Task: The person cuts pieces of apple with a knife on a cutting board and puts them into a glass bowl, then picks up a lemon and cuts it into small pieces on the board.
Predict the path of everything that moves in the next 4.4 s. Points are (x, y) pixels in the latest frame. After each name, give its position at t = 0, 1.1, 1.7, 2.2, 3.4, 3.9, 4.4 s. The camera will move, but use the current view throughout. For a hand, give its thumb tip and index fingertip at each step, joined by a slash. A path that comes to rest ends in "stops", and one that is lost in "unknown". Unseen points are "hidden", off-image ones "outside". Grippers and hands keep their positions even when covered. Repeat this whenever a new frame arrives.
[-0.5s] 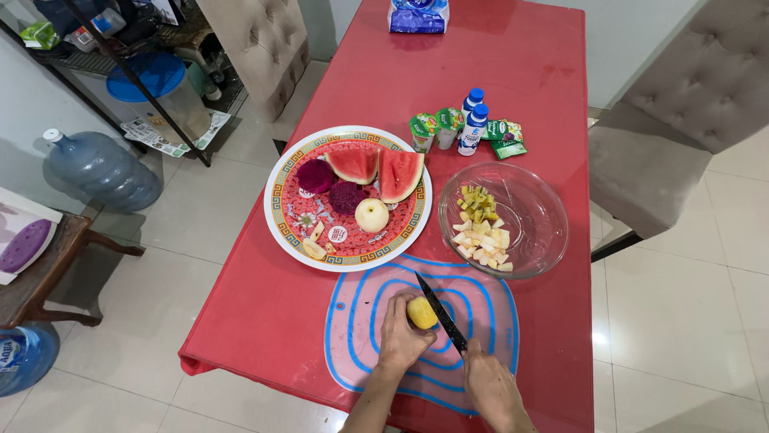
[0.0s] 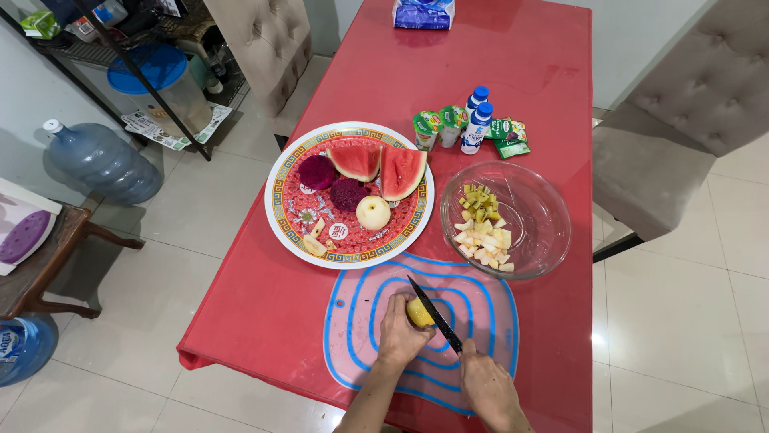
black kitchen knife: (439, 320) (431, 324) (430, 322) (432, 329) (414, 323) (405, 318) (418, 321)
yellow peeled lemon: (419, 312) (422, 308) (420, 310) (406, 316) (399, 316) stops
left hand: (430, 326)/(412, 298) (428, 317)/(411, 301) (424, 316)/(414, 299) (399, 320)/(388, 305) (398, 318)/(391, 306) (393, 316)/(386, 305) (394, 317)/(382, 301)
right hand: (464, 354)/(469, 357) (451, 355)/(454, 352) (450, 357)/(454, 348) (449, 362)/(455, 359) (437, 359)/(438, 355) (427, 358)/(428, 340) (431, 357)/(437, 359)

